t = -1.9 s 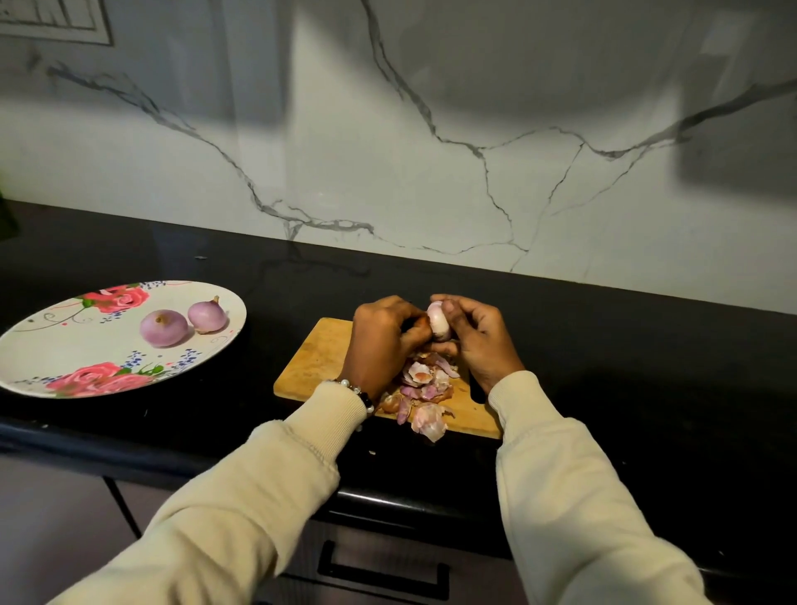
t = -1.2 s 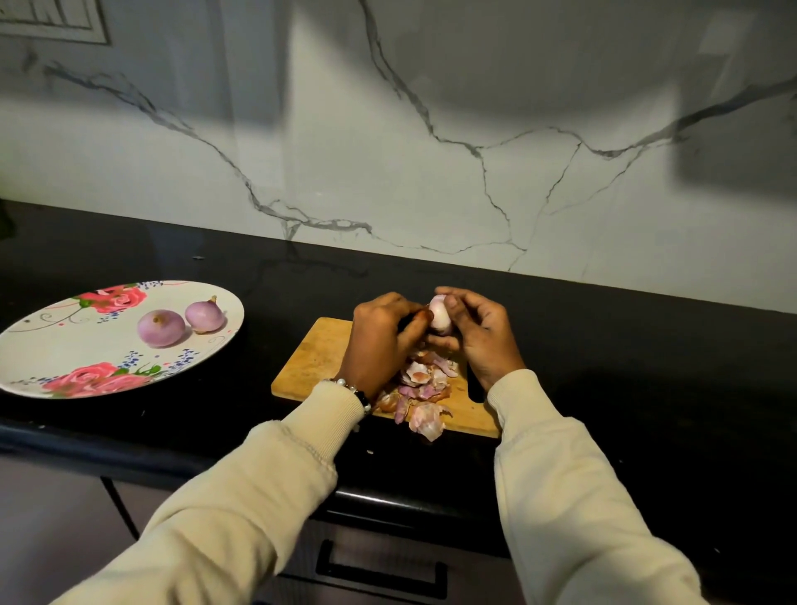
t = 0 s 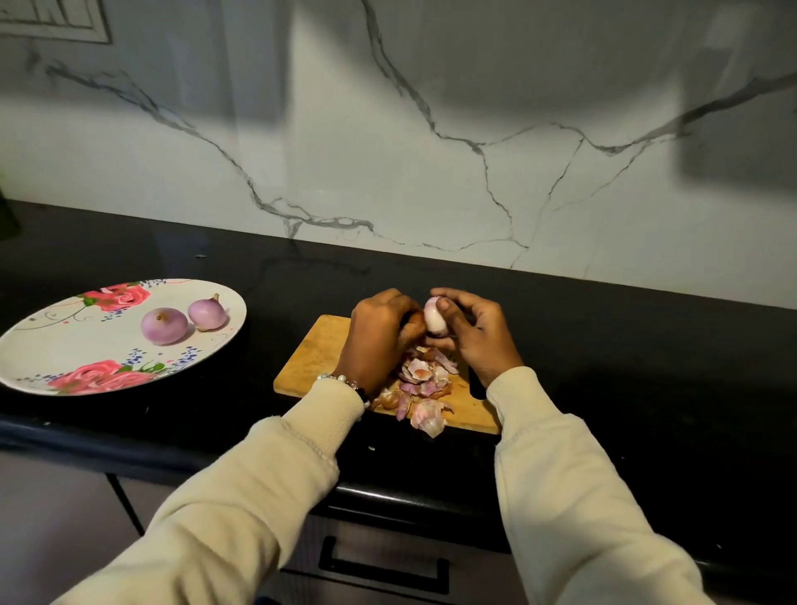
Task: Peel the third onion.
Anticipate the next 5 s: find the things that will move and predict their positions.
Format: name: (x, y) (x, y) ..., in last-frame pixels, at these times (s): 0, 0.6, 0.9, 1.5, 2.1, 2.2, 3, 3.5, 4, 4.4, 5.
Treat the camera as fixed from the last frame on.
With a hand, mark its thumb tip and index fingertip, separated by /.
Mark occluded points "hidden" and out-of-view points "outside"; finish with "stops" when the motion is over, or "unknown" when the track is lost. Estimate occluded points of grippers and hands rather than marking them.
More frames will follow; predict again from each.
left hand: (420, 315)/(418, 314) (403, 288)/(411, 282) (430, 313)/(427, 300) (425, 314)/(423, 309) (429, 320)/(422, 320) (430, 320)/(422, 320) (428, 314)/(427, 303) (422, 321)/(424, 311) (426, 312)/(424, 307) (419, 318)/(412, 313) (426, 310)/(415, 307)
right hand: (440, 301)/(431, 293) (451, 289)/(438, 291) (457, 292)/(439, 290) (439, 304)/(432, 294) (437, 305)/(430, 294) (437, 303)/(430, 294) (448, 297)/(439, 295) (443, 302)/(436, 297) (442, 300)/(434, 296) (431, 305)/(426, 300) (445, 297)/(437, 300)

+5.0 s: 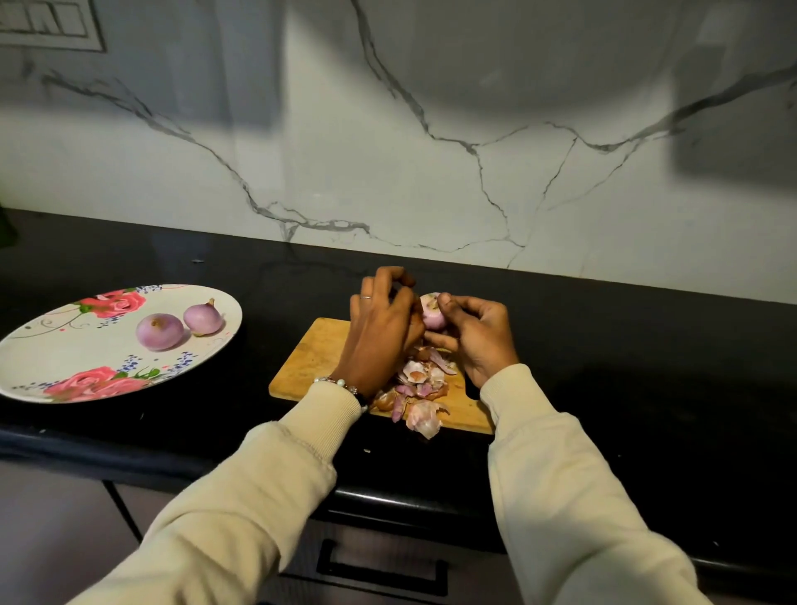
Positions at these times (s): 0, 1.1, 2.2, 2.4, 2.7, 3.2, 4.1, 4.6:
small red onion: (433, 312) (434, 300) (447, 302) (441, 304) (441, 305) (441, 306) (431, 322) (431, 319)
left hand: (421, 311)/(410, 308) (424, 306)/(414, 309) (437, 306)/(423, 296) (422, 308)/(418, 303) (419, 299)/(417, 301) (406, 296)/(415, 287) (423, 314)/(419, 306) (405, 302)/(412, 298)
right hand: (439, 298)/(432, 301) (444, 295)/(443, 286) (446, 297)/(445, 279) (442, 299)/(433, 281) (455, 295)/(428, 288) (456, 297)/(430, 288) (435, 299)/(417, 321) (438, 298)/(418, 310)

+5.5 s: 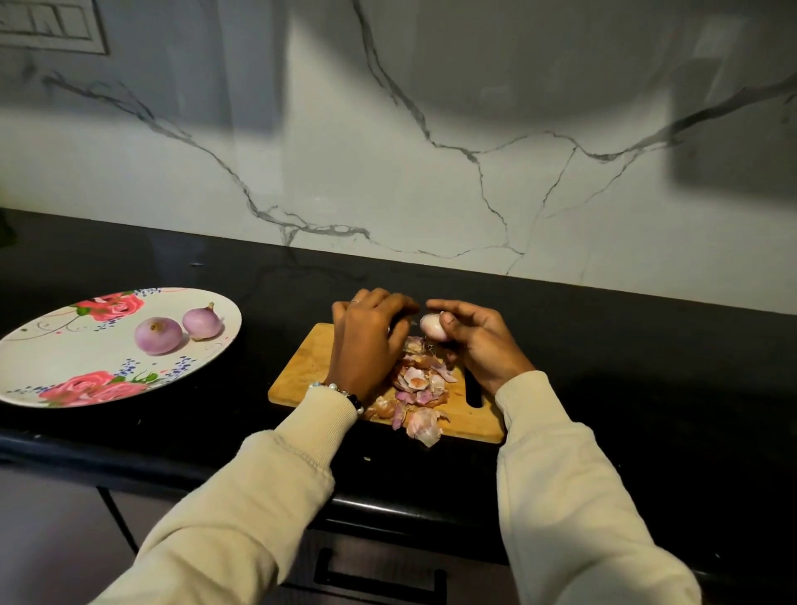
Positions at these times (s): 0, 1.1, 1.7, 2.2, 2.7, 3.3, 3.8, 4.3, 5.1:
left hand: (404, 313)/(412, 307) (400, 302)/(399, 311) (417, 317)/(422, 313) (408, 309)/(410, 301) (426, 328)/(416, 327) (411, 319)/(403, 315) (418, 325)/(417, 321) (408, 320)/(402, 319) (413, 319)/(400, 319)
right hand: (440, 319)/(425, 305) (441, 316)/(426, 310) (436, 328)/(425, 307) (441, 337)/(430, 302) (426, 340)/(424, 305) (430, 339)/(427, 301) (429, 339)/(428, 298) stops

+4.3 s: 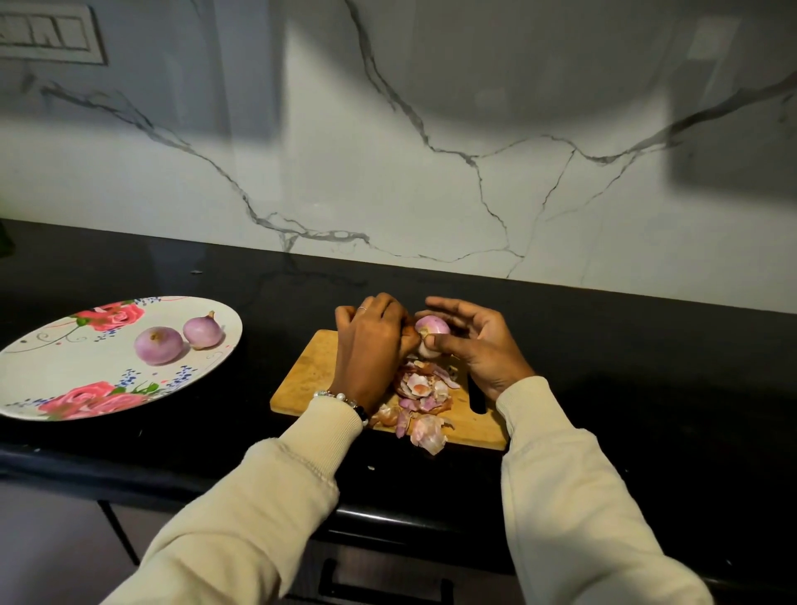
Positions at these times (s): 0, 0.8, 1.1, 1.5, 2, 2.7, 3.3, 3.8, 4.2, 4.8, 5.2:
left hand: (410, 326)/(404, 325) (415, 325)/(403, 326) (413, 317)/(404, 316) (409, 317)/(405, 318) (434, 324)/(427, 306) (396, 302)/(399, 305) (404, 310)/(412, 302) (405, 310)/(414, 299) (412, 321)/(416, 292) (413, 327)/(419, 302) (399, 324)/(417, 304)
right hand: (426, 343)/(425, 304) (426, 343)/(427, 302) (427, 343)/(427, 300) (427, 339)/(428, 298) (431, 339)/(433, 295) (428, 337)/(430, 293) (436, 336)/(438, 291) (434, 330)/(440, 289) (429, 341)/(430, 303) stops

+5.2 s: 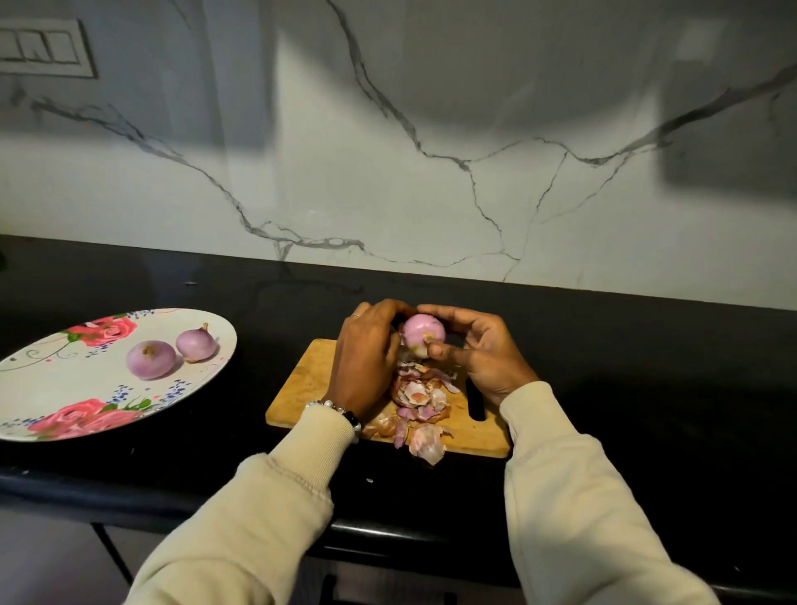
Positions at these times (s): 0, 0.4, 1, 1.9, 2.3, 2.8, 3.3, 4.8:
left hand: (395, 332)/(412, 311) (421, 330)/(418, 295) (390, 334)/(416, 306) (411, 326)/(418, 312) (418, 339)/(422, 322) (428, 343)/(417, 322) (408, 335)/(410, 317) (415, 343)/(417, 316)

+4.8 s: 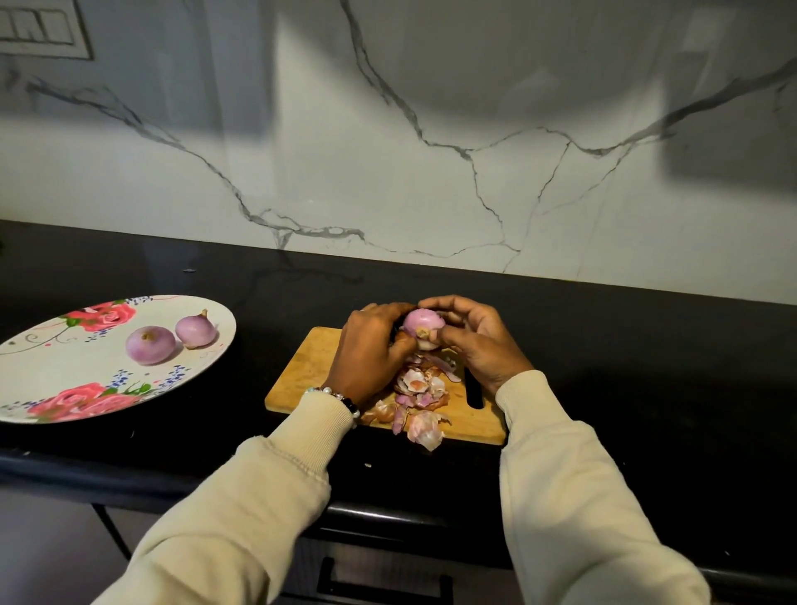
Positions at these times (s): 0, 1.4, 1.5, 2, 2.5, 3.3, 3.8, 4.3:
small red onion: (423, 328) (427, 326) (426, 325) (426, 321) (426, 313) (445, 295) (430, 321) (429, 328)
left hand: (415, 331)/(416, 305) (414, 324)/(414, 307) (414, 323)/(413, 306) (395, 312)/(406, 301) (393, 305)/(402, 297) (395, 300)/(404, 294) (415, 313)/(417, 296) (421, 333)/(410, 313)
right hand: (427, 333)/(419, 307) (431, 321)/(417, 306) (431, 323)/(417, 305) (432, 318)/(420, 299) (431, 320)/(422, 292) (456, 304)/(447, 273) (437, 314)/(422, 296) (432, 317)/(417, 305)

